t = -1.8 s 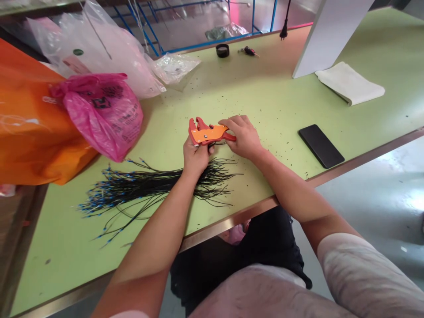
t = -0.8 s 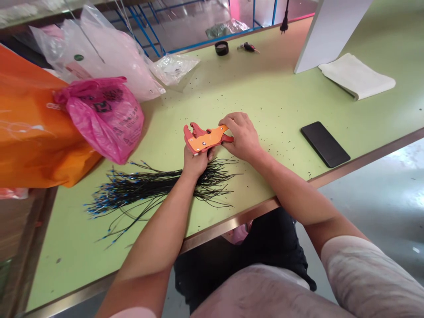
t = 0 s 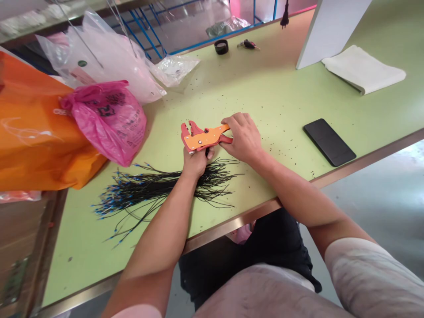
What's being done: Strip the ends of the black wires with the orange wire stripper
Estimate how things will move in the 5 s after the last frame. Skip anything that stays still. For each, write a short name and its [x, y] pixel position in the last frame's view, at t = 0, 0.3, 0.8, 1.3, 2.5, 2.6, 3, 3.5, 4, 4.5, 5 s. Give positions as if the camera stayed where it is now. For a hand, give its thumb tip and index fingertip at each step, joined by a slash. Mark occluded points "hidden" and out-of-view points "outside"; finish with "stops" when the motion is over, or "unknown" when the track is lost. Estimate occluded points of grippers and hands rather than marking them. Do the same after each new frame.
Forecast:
orange wire stripper: [206, 138] [207, 138] [206, 138] [208, 139] [206, 126] [203, 131] [203, 134] [204, 133] [205, 132] [204, 135] [204, 136]
left hand: [211, 136]/[208, 147] [215, 136]/[210, 148] [214, 137]/[209, 149] [212, 135]/[209, 149] [203, 129]/[202, 139] [204, 130]/[201, 142] [208, 134]/[205, 144] [209, 134]/[204, 144] [207, 129]/[205, 142] [208, 135]/[203, 145] [207, 139]/[204, 147]
right hand: [220, 136]/[221, 125] [219, 138]/[223, 130] [220, 138]/[225, 135] [222, 138]/[220, 125] [222, 139]/[216, 120] [221, 141]/[216, 123] [221, 139]/[218, 127] [216, 138]/[226, 136] [220, 140]/[220, 128] stops

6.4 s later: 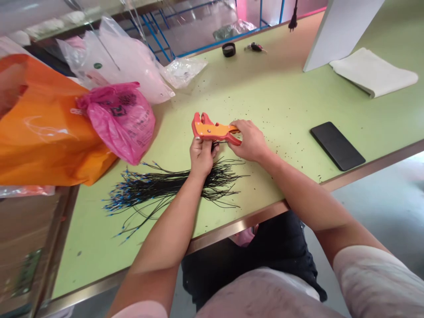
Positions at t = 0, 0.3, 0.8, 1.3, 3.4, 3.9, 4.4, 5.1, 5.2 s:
orange wire stripper: [215, 131] [214, 136] [215, 138] [215, 136] [213, 138] [215, 132] [229, 113] stops
left hand: [212, 133]/[211, 140] [216, 136]/[214, 146] [216, 135]/[217, 139] [218, 137]/[217, 146] [214, 138]/[216, 147] [215, 136]/[217, 142] [221, 136]/[220, 142] [221, 137]/[222, 133] [223, 138]/[223, 136]
right hand: [229, 140]/[228, 129] [228, 140]/[227, 129] [225, 139]/[227, 130] [226, 140]/[234, 141] [229, 143]/[227, 131] [227, 140]/[237, 142] [230, 133]/[233, 133] [229, 141]/[227, 133] [228, 140]/[227, 132]

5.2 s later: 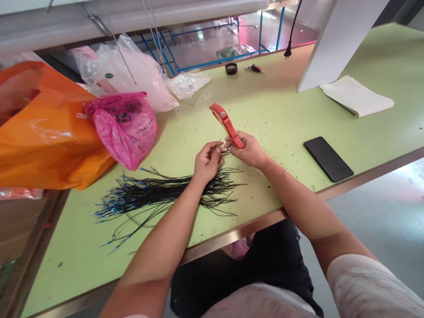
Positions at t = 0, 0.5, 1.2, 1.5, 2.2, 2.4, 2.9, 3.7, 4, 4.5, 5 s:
orange wire stripper: [227, 125] [229, 126] [227, 125] [229, 123] [217, 142] [216, 144] [214, 146] [215, 140] [214, 145] stops
left hand: [223, 148]/[223, 145] [224, 149]/[219, 143] [226, 149]/[224, 151] [224, 147]/[222, 150] [215, 144]/[213, 151] [213, 144]/[211, 147] [215, 148]/[213, 146] [216, 146]/[214, 154] [214, 146]/[213, 144] [214, 147]/[212, 143] [214, 148]/[215, 152]
right hand: [228, 150]/[227, 142] [230, 146]/[230, 142] [228, 148]/[228, 141] [228, 146]/[228, 141] [234, 150]/[228, 137] [235, 149]/[227, 137] [233, 151]/[227, 139] [227, 145]/[233, 145] [227, 147]/[227, 138] [227, 148]/[226, 139] [228, 151]/[232, 149]

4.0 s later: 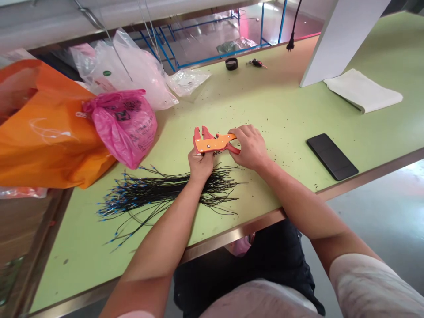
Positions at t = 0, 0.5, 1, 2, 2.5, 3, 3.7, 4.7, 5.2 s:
orange wire stripper: [214, 143] [214, 143] [214, 144] [214, 144] [214, 144] [210, 145] [236, 117] [231, 121] [234, 117]
left hand: [214, 144]/[213, 142] [214, 145]/[212, 141] [214, 146]/[215, 150] [215, 145]/[215, 146] [213, 146]/[216, 150] [215, 147]/[215, 152] [214, 143]/[214, 143] unknown
right hand: [227, 144]/[227, 135] [227, 146]/[226, 136] [228, 148]/[232, 146] [230, 149]/[227, 138] [229, 150]/[227, 138] [225, 150]/[228, 144] [236, 137]/[237, 134] [227, 148]/[228, 140] [228, 148]/[228, 138]

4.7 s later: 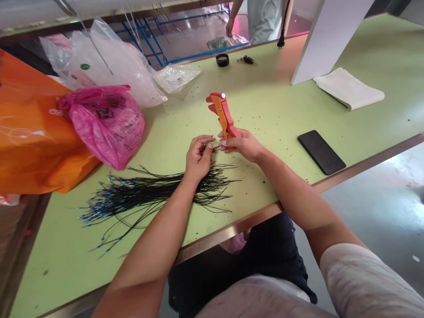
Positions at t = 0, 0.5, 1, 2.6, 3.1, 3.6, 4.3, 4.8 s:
orange wire stripper: [223, 118] [226, 114] [218, 125] [205, 139] [204, 141] [207, 131] [204, 141] [205, 141]

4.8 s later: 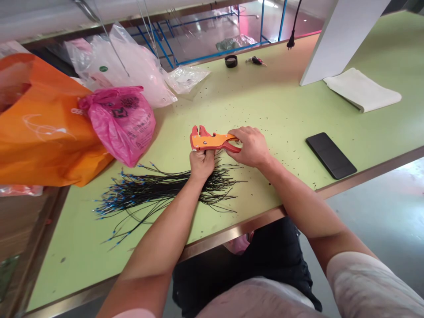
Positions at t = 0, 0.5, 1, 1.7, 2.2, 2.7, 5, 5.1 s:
orange wire stripper: [212, 141] [226, 122] [214, 138] [212, 140] [241, 115] [240, 122] [245, 103] [243, 94]
small bunch of black wires: [217, 159] [217, 154] [216, 156] [216, 159] [220, 148] [219, 149] [210, 159] [210, 159]
left hand: [213, 144]/[214, 154] [213, 139]/[218, 140] [211, 140]/[214, 151] [214, 141]/[218, 152] [219, 137]/[219, 136] [218, 140]/[220, 137] [183, 289]/[190, 275] [187, 219]/[195, 211]
right hand: [225, 148]/[227, 139] [226, 137]/[233, 135] [224, 147]/[227, 135] [223, 148]/[228, 140] [235, 126]/[243, 127] [233, 130]/[242, 127] [234, 116]/[241, 120] [233, 106]/[239, 117]

